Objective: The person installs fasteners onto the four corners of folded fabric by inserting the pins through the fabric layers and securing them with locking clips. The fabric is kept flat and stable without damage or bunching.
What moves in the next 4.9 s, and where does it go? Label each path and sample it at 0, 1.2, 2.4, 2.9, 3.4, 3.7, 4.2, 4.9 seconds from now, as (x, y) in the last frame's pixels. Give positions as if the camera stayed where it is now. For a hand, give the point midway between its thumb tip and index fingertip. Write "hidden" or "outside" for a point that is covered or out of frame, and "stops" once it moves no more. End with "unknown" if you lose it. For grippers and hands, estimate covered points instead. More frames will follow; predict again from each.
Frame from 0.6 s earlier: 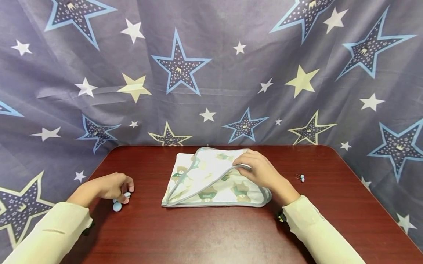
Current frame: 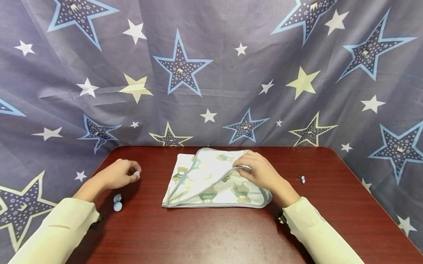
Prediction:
light blue round locking clip: (137, 174) (207, 152) (230, 157) (229, 159) (230, 161) (230, 161) (233, 160) hidden
left hand: (136, 173) (204, 153) (224, 157) (225, 159) (225, 160) stops

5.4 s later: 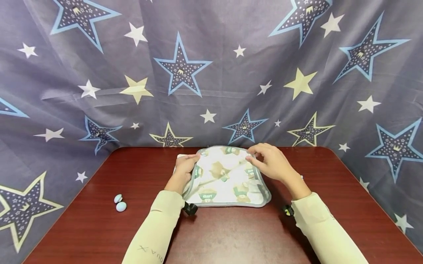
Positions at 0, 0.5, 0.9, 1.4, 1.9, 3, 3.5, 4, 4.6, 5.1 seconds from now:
left hand: (195, 155) (195, 163) (193, 165) (205, 159) (226, 185) (225, 193) (230, 194) (229, 189) (226, 177) (223, 170)
right hand: (241, 156) (250, 155) (257, 158) (272, 166) (282, 171) (287, 176) (288, 177) (280, 172) (258, 167) (244, 169)

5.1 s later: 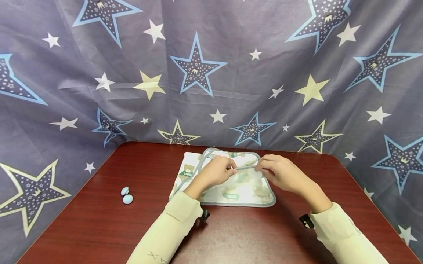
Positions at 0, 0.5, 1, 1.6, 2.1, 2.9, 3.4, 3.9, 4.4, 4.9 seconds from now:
left hand: (231, 170) (230, 166) (230, 165) (231, 168) (232, 169) (232, 169) (233, 172) (223, 169) (190, 176) (162, 183)
right hand: (253, 170) (238, 177) (235, 169) (235, 164) (236, 165) (236, 169) (238, 170) stops

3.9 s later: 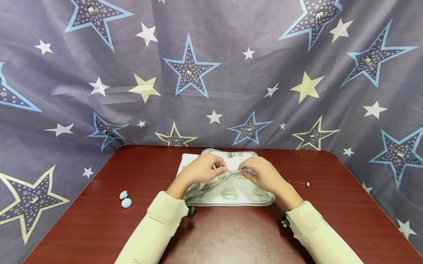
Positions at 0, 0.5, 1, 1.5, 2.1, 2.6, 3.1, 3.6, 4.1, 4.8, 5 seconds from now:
light blue round locking clip: (124, 194) (124, 194) (124, 194) (124, 194) (124, 196) (132, 185) (141, 174) (171, 152) (200, 152) (227, 156) (232, 157)
left hand: (220, 170) (187, 178) (159, 185) unknown

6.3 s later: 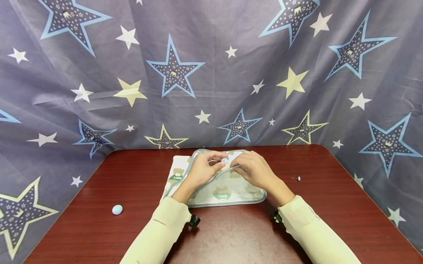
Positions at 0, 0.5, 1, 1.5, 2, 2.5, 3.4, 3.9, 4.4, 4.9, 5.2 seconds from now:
left hand: (221, 160) (221, 159) (222, 173) (214, 163) (191, 158) (191, 158) (219, 200) (221, 205) (221, 200) (216, 200) (221, 200)
right hand: (226, 168) (227, 167) (227, 167) (233, 163) (245, 157) (252, 162) (281, 174) (291, 177) (291, 179) (289, 179) (282, 177)

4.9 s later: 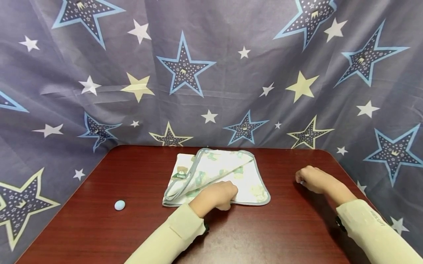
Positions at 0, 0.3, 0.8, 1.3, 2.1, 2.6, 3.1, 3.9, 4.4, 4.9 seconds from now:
folded bear-print fabric: (219, 177) (219, 176) (218, 172) (218, 169) (213, 170) (213, 170) (213, 170) (214, 172) stops
left hand: (221, 200) (226, 201) (227, 190) (225, 177) (221, 169) (221, 169) (222, 173) (224, 176) (222, 175) (200, 175)
right hand: (294, 182) (287, 180) (270, 177) (250, 178) (232, 179) (231, 175) (230, 171) stops

